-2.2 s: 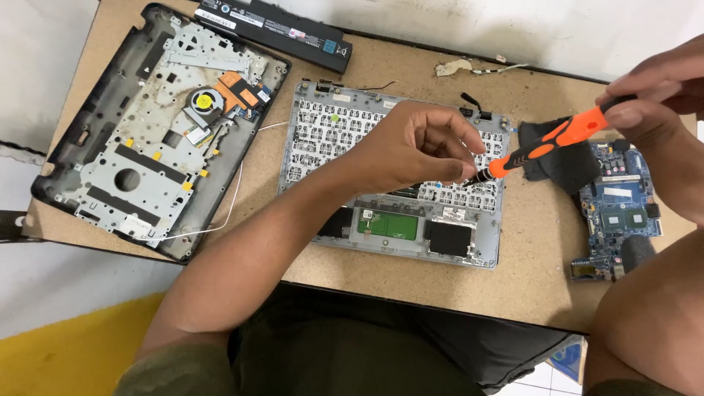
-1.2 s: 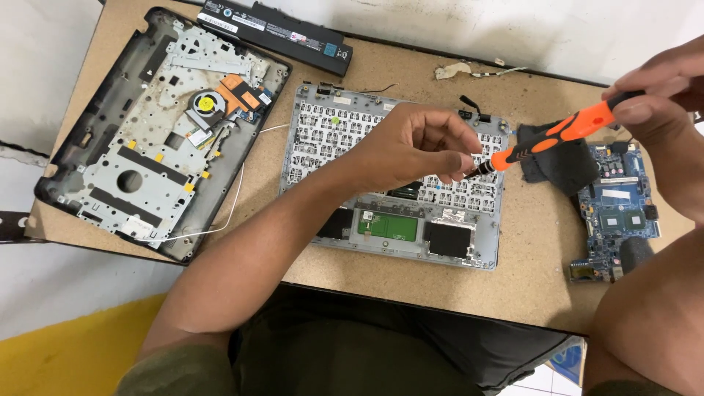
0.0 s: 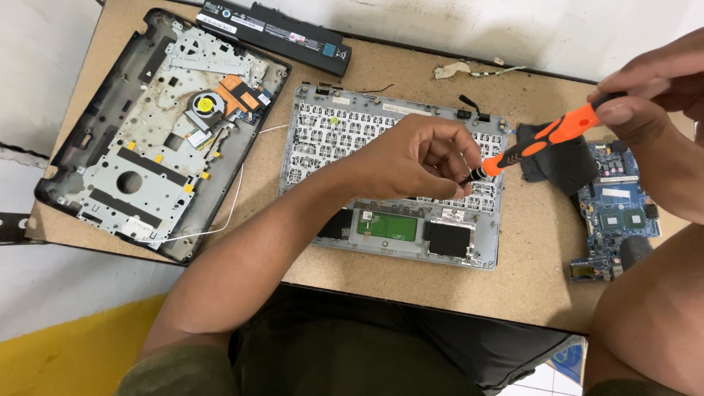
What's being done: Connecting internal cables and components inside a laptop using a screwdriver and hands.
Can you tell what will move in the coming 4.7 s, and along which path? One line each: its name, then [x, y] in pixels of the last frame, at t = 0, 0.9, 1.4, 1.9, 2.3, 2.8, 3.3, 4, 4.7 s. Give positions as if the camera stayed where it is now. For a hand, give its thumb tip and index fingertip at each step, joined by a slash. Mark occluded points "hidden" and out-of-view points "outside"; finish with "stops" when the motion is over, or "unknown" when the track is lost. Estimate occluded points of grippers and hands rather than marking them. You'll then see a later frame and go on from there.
orange and black screwdriver: [539, 141] [529, 146] [419, 186] [423, 183] [421, 186] [423, 187] [426, 181] [414, 181] [411, 180]
left hand: [465, 194]/[478, 170] [455, 166]/[472, 131] [409, 101]/[424, 118] [402, 125]/[413, 142] [391, 150]/[404, 162] [385, 146]/[402, 158] [403, 156]/[417, 166] [436, 188]/[428, 168] [436, 183]/[428, 177]
right hand: [588, 98]/[590, 102] [578, 100]/[584, 101] [431, 176]/[432, 167] [432, 181]/[435, 162] [432, 179]/[436, 164] [435, 184]/[438, 165] [454, 157]/[440, 162] [451, 160]/[421, 161] [443, 161]/[413, 165]

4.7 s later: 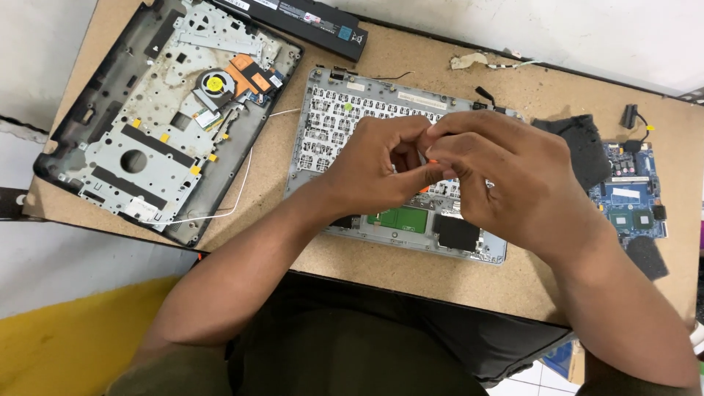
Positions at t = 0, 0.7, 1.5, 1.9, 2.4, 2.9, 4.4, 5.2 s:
orange and black screwdriver: [430, 168] [431, 168] [431, 170] [445, 169] [447, 184] [438, 170] [429, 176] [436, 168]
left hand: [456, 172]/[446, 167] [455, 170]/[442, 164] [456, 180]/[434, 172] [455, 191]/[461, 171] [466, 196]/[432, 187] [459, 182]/[438, 175] [460, 189]/[430, 177] [452, 184]/[419, 179]
right hand: [465, 151]/[436, 153] [468, 151]/[433, 150] [462, 154]/[437, 160] [458, 165]/[452, 160] [464, 187]/[470, 183] [446, 159]/[457, 167] [431, 179]/[444, 172] [434, 168]/[446, 168]

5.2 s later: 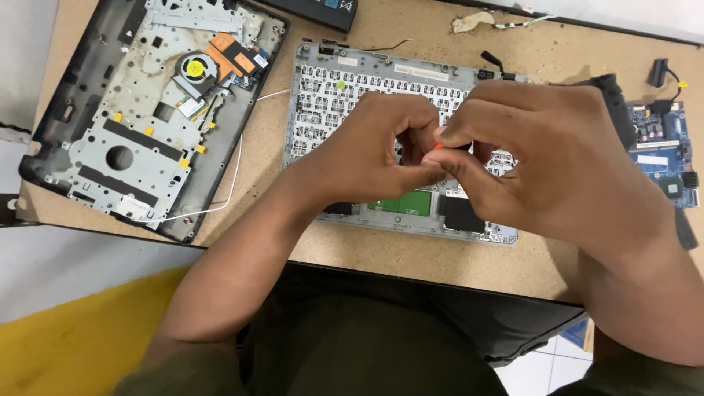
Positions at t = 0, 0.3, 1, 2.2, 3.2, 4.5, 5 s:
orange and black screwdriver: [437, 150] [434, 148] [435, 147] [439, 160] [428, 163] [442, 153] [446, 160]
left hand: [456, 165]/[419, 162] [452, 171]/[422, 165] [445, 172]/[453, 132] [454, 178]/[458, 153] [463, 181]/[429, 164] [459, 176]/[429, 167] [461, 184]/[429, 171]
right hand: [434, 150]/[447, 149] [424, 156]/[443, 151] [425, 154]/[446, 153] [439, 170]/[449, 169] [441, 166]/[451, 158] [454, 169]/[463, 160] [460, 183]/[470, 159]

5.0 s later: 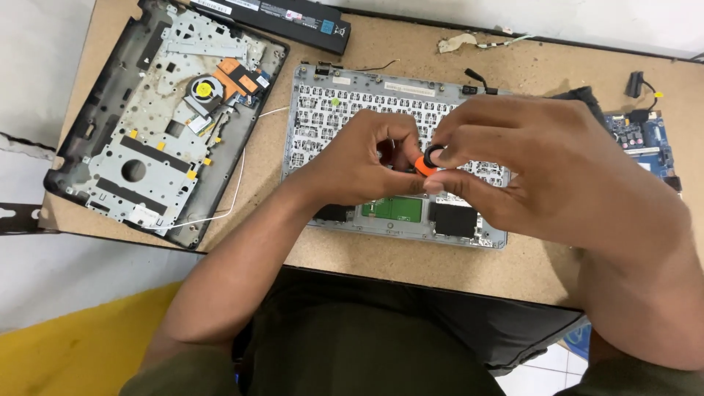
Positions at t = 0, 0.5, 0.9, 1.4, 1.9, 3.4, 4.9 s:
orange and black screwdriver: [425, 165] [422, 169] [423, 167] [427, 159] [423, 161] [416, 155] [400, 157]
left hand: [440, 187]/[412, 176] [440, 190]/[398, 182] [440, 194]/[409, 182] [437, 182]/[407, 170] [430, 186]/[415, 191] [421, 126]/[412, 147] [398, 122]/[415, 139]
right hand: [436, 185]/[445, 164] [447, 176]/[438, 176] [446, 173]/[443, 171] [447, 165]/[456, 164] [438, 171]/[447, 162] [426, 154]/[431, 111] [394, 153]/[413, 112]

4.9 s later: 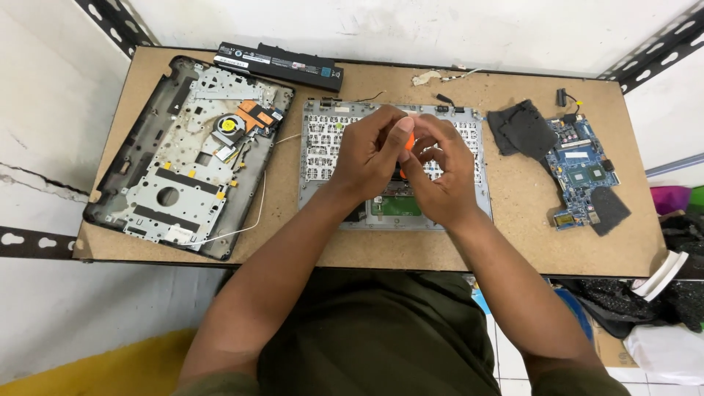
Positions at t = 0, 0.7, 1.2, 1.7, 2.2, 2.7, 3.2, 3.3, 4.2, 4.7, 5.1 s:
orange and black screwdriver: [407, 147] [404, 150] [403, 148] [405, 152] [406, 155] [422, 158] [426, 153] [427, 152] [419, 145] [405, 138] [392, 127]
left hand: [405, 118]/[416, 133] [405, 117]/[418, 129] [402, 116]/[422, 120] [408, 124]/[410, 111] [414, 127]/[441, 120] [435, 135]/[469, 126] [437, 125]/[473, 112] [437, 126]/[473, 112] [426, 114]/[458, 123] [396, 92]/[414, 119] [367, 79]/[396, 99]
right hand: [401, 147]/[413, 114] [395, 152]/[408, 115] [396, 153]/[414, 109] [405, 150]/[401, 130] [406, 156]/[394, 150] [413, 163]/[417, 152] [406, 159]/[417, 156] [406, 157]/[416, 160] [409, 167]/[409, 158] [421, 150]/[418, 142] [408, 178]/[412, 148]

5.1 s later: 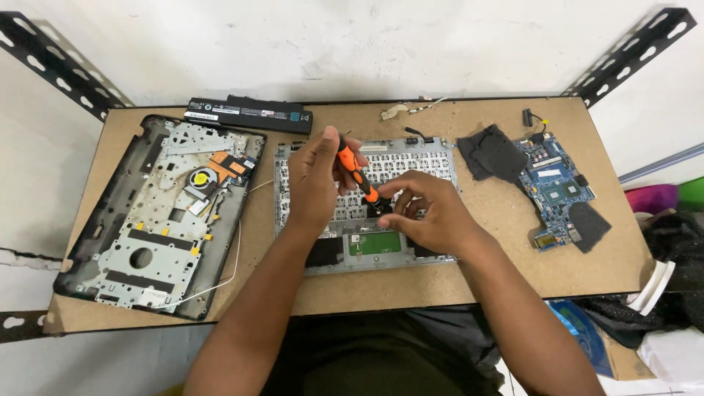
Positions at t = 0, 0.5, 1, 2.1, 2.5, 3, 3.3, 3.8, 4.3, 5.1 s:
orange and black screwdriver: [356, 173] [359, 169] [358, 159] [374, 165] [368, 163] [369, 167] [370, 167] [370, 168] [370, 169] [355, 162]
left hand: [325, 131]/[358, 145] [319, 131]/[353, 140] [310, 133]/[346, 137] [326, 136]/[361, 141] [322, 133]/[356, 140] [329, 134]/[359, 141] [333, 136]/[363, 144] [328, 137]/[360, 143] [328, 137]/[363, 142] [311, 132]/[344, 139]
right hand: [380, 220]/[380, 190] [387, 209]/[387, 191] [401, 191]/[399, 183] [409, 200]/[407, 191] [437, 202]/[434, 195] [488, 212]/[490, 208] [487, 224]/[489, 220] [484, 226]/[484, 219] [499, 212]/[486, 205] [379, 241]/[369, 231]

